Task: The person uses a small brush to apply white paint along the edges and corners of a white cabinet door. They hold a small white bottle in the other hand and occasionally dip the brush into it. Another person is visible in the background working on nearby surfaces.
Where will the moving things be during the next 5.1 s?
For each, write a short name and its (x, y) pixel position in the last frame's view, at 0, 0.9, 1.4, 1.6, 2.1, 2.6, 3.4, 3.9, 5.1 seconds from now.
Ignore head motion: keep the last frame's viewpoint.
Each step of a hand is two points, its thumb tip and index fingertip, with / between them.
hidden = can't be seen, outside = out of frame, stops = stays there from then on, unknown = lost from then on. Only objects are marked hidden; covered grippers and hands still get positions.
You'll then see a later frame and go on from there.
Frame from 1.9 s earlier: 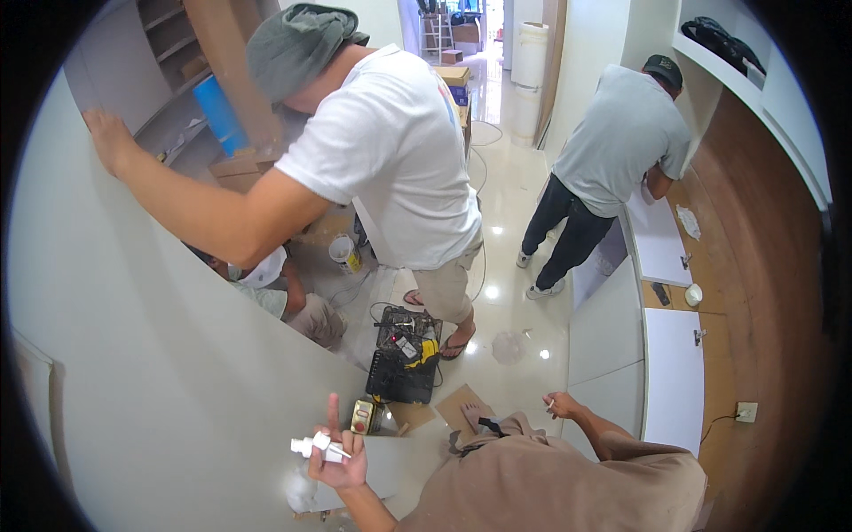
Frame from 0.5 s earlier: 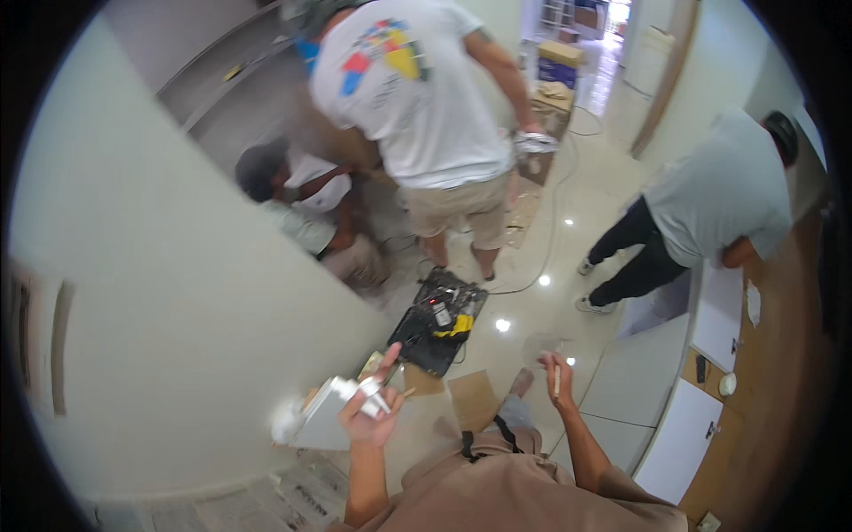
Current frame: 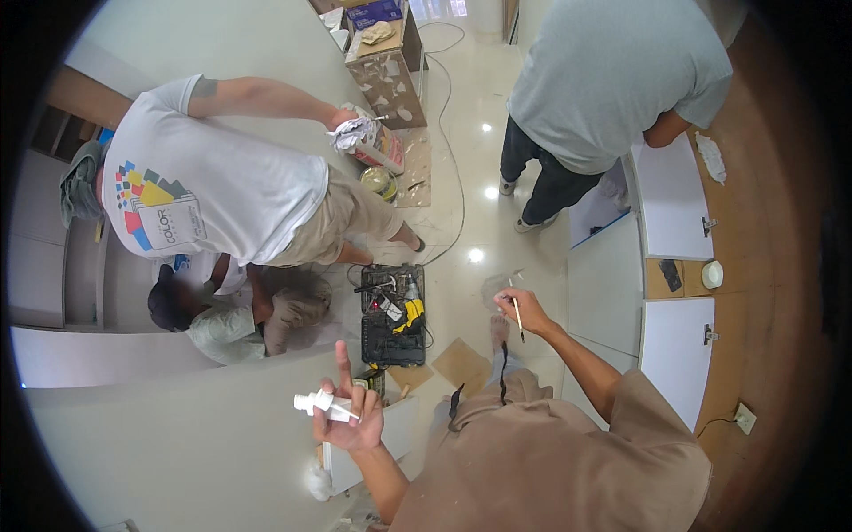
small white bottle with nozzle cap: (326, 406) (311, 453) (322, 466) (346, 446) (444, 332) (457, 64) (396, 37) (364, 24) outside
thin wooden paintbrush: (516, 311) (487, 361) (478, 391) (483, 383) (510, 323) (505, 228) (495, 142) hidden hidden
left hand: (314, 410)/(325, 391) (307, 449)/(319, 440) (317, 461)/(331, 454) (337, 440)/(355, 429) (431, 324)/(464, 305) (448, 58)/(475, 47) (394, 31)/(415, 29) (367, 18)/(378, 13) outside
right hand: (497, 302)/(499, 303) (466, 355)/(475, 349) (461, 373)/(468, 368) (455, 368)/(458, 360) (482, 326)/(487, 327) (459, 219)/(466, 228) (486, 136)/(484, 148) (488, 110)/(489, 121) (500, 44)/(505, 54)

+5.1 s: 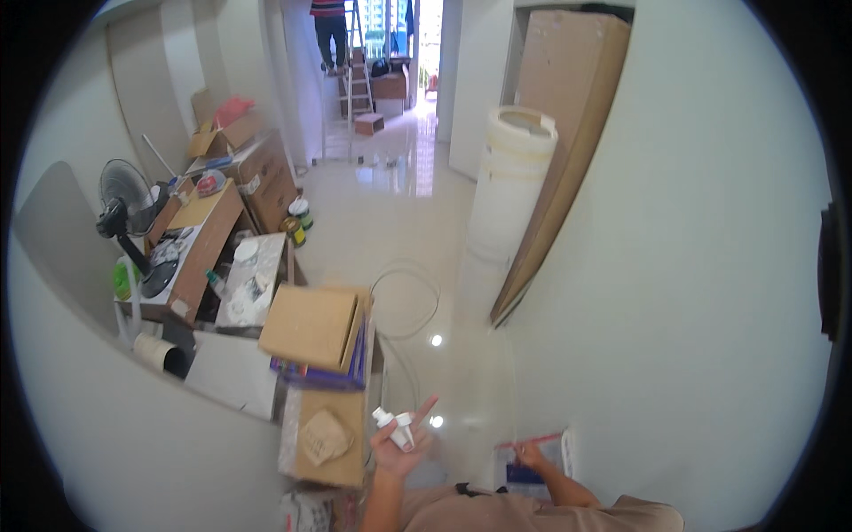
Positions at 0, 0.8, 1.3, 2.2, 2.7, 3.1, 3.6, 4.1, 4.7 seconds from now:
small white bottle with nozzle cap: (395, 428) (371, 192) (355, 141) (366, 92) (387, 76) (410, 70) (418, 68) (427, 50) (434, 52)
thin wooden paintbrush: hidden (446, 275) (428, 218) hidden hidden hidden (444, 73) (449, 23) (448, 20)
left hand: (387, 420)/(412, 415) (365, 191)/(377, 183) (352, 140)/(360, 136) (364, 91)/(370, 90) (387, 74)/(392, 75) (409, 68)/(414, 69) (417, 67)/(421, 67) (425, 50)/(429, 49) (432, 52)/(436, 52)
right hand: (511, 445)/(513, 453) (438, 272)/(444, 278) (426, 218)/(428, 217) (422, 149)/(424, 154) (433, 152)/(434, 157) (442, 154)/(443, 157) (446, 70)/(445, 69) (447, 20)/(446, 18) (446, 16)/(444, 15)

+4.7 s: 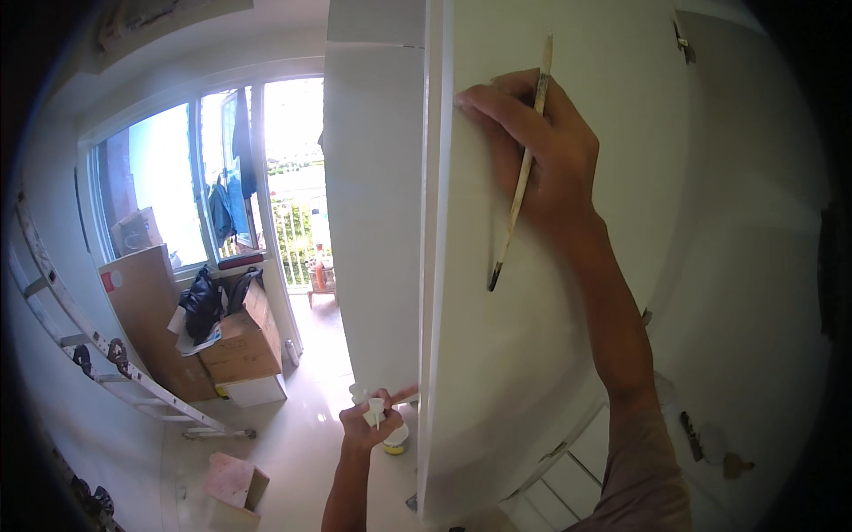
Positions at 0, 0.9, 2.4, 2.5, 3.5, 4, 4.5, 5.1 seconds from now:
small white bottle with nozzle cap: (370, 407) (377, 416) (375, 419) (376, 419) (335, 479) (368, 512) (399, 527) (414, 514)
thin wooden paintbrush: (523, 170) (526, 193) (520, 274) (521, 271) (520, 468) (493, 516) (505, 516) (521, 491)
left hand: (359, 407)/(384, 406) (365, 416)/(391, 415) (364, 420)/(392, 417) (365, 422)/(392, 418) (323, 470)/(342, 460) (362, 507)/(389, 494) (402, 528)/(427, 512) (412, 515)/(431, 502)
right hand: (477, 119)/(471, 99) (484, 145)/(476, 116) (486, 242)/(474, 219) (480, 253)/(475, 218) (507, 449)/(503, 444) (463, 515)/(462, 503) (472, 518)/(466, 513) (496, 497)/(487, 499)

